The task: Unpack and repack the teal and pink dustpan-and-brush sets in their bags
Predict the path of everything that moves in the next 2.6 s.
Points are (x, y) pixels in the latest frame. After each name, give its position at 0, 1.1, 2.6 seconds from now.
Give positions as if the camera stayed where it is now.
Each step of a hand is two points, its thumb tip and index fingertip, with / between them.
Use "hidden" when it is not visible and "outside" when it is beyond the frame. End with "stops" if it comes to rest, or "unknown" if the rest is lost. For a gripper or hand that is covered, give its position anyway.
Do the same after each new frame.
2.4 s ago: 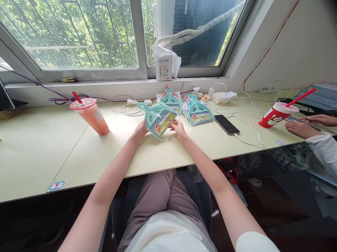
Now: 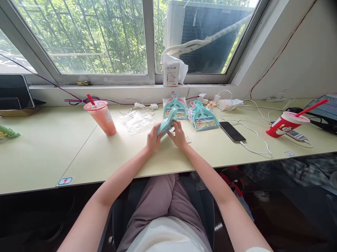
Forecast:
teal dustpan: (167, 122) (154, 135) (149, 130)
teal hand brush: (168, 124) hidden (178, 136)
left hand: (161, 131)/(161, 125) (146, 127)/(146, 131) (140, 123)/(140, 124)

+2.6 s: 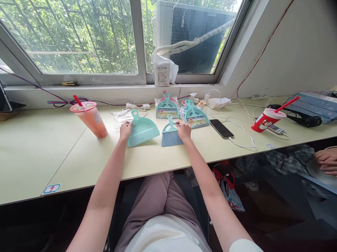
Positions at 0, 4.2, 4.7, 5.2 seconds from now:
teal dustpan: (142, 130) (154, 134) stops
teal hand brush: (171, 134) (155, 134) stops

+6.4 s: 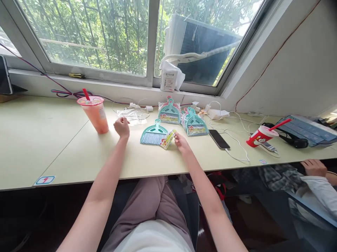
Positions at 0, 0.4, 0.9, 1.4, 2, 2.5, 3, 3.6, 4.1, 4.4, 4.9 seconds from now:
teal dustpan: (154, 134) (154, 134) (165, 132) (162, 126) (162, 126) (165, 126) (163, 128) (162, 130) (163, 132) stops
teal hand brush: (154, 135) (154, 135) (165, 133) (162, 127) (163, 128) (166, 127) (164, 129) (163, 131) (163, 133) stops
colourful paper label: (168, 139) (157, 133) (164, 138) (164, 134) (165, 132) (167, 132) (166, 133) (166, 135) (166, 136) (165, 136) (165, 139)
clear plastic bag: (133, 116) (133, 116) (133, 116) (133, 116) (133, 116) (133, 116) (131, 117) (134, 123) (136, 121) (139, 118) (145, 121)
left hand: (124, 116)/(130, 122) (113, 117)/(121, 121) (160, 135)/(156, 132) (157, 129)/(153, 124) (160, 133)/(157, 125) (162, 135)/(161, 126) (144, 126)/(143, 125) (140, 129)/(145, 127) (140, 123)/(146, 122) stops
right hand: (174, 130)/(177, 133) (161, 135)/(163, 135) (169, 136)/(169, 135) (169, 135)/(170, 135) (170, 133)/(175, 132) (169, 132)/(171, 131) (168, 133)/(171, 132) (168, 133)/(170, 132) (167, 134)/(170, 133) (167, 135)/(169, 133) (167, 137)/(168, 135)

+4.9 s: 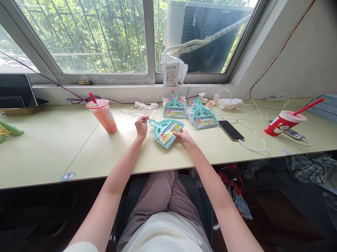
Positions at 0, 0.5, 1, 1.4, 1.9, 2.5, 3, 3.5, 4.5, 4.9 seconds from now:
teal dustpan: (167, 131) (170, 126) (171, 123) (171, 120) (172, 119) (173, 118) (172, 118) (175, 116) (160, 120) (164, 123)
teal hand brush: (167, 131) (171, 126) (171, 123) (172, 120) (173, 120) (174, 120) (173, 119) (175, 117) (161, 121) (165, 123)
colourful paper label: (170, 134) (173, 130) (173, 127) (173, 126) (175, 126) (175, 126) (174, 124) (177, 122) (161, 126) (165, 128)
clear plastic bag: (148, 118) (161, 117) (166, 115) (169, 115) (171, 117) (173, 118) (172, 119) (175, 118) (161, 122) (164, 125)
left hand: (146, 120)/(150, 119) (158, 122)/(161, 121) (150, 115)/(147, 112) (162, 121)/(168, 120) (169, 128)/(172, 124) (169, 128)/(171, 124) (169, 127)/(169, 123) (170, 124)/(175, 126) (155, 126)/(156, 126) (159, 133)/(159, 133)
right hand: (172, 132)/(173, 130) (174, 130)/(176, 128) (174, 127)/(177, 126) (175, 126)/(178, 125) (176, 125)/(179, 125) (178, 126)/(180, 125) (178, 124)/(179, 124) (179, 124)/(181, 123) (174, 126)/(171, 126) (175, 126)/(174, 127)

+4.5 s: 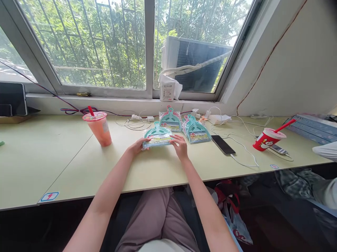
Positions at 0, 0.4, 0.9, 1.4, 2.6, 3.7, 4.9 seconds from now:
teal dustpan: (157, 134) (162, 138) (162, 139) (164, 144) (162, 139) stops
teal hand brush: (158, 135) (162, 139) (162, 140) (164, 144) (163, 140) stops
colourful paper label: (158, 140) (162, 145) (163, 146) (164, 152) (162, 147) stops
clear plastic bag: (158, 137) (162, 140) (162, 141) (164, 146) (163, 141) stops
left hand: (152, 140)/(153, 140) (156, 147)/(155, 147) (156, 145)/(155, 143) (158, 148)/(157, 147) (157, 146)/(158, 146) (158, 139)/(156, 135) (155, 139)/(153, 137)
right hand: (170, 141)/(168, 141) (172, 140)/(171, 142) (177, 137)/(175, 133) (174, 138)/(173, 139) (171, 142)/(172, 140) (171, 141)/(176, 137) (172, 144)/(172, 139)

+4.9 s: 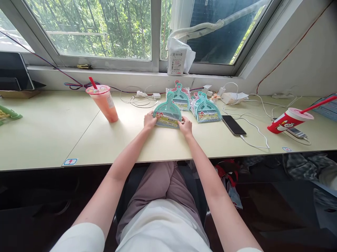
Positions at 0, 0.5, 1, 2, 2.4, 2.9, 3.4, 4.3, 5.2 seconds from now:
teal dustpan: (167, 113) (137, 109) (130, 103) (135, 105) stops
teal hand brush: (167, 114) (138, 110) (131, 103) (135, 105) stops
colourful paper label: (167, 120) (140, 114) (136, 108) (138, 109) (138, 109) (138, 109) (138, 109) (138, 109) hidden
clear plastic bag: (167, 115) (138, 110) (131, 103) (135, 106) stops
teal dustpan-and-brush set with label: (179, 98) (179, 98) (173, 100) (168, 111) (168, 111) (170, 105) (158, 107) (159, 107) (174, 103)
clear plastic bag: (179, 99) (179, 99) (173, 101) (167, 112) (168, 112) (170, 106) (158, 109) (158, 108) (134, 105)
left hand: (160, 116)/(158, 114) (133, 113)/(128, 114) (139, 111)/(139, 108) (147, 119)/(153, 115) (140, 112)/(138, 111) (143, 106)/(143, 106) (153, 107)/(153, 107) (146, 103)/(152, 105) (131, 103)/(119, 97)
right hand: (178, 122)/(178, 117) (179, 119)/(181, 113) (182, 109)/(189, 107) (178, 113)/(179, 113) (178, 114)/(180, 113) (180, 110)/(183, 110) (169, 113)/(168, 107) (166, 113)/(171, 111) (178, 110)/(182, 109)

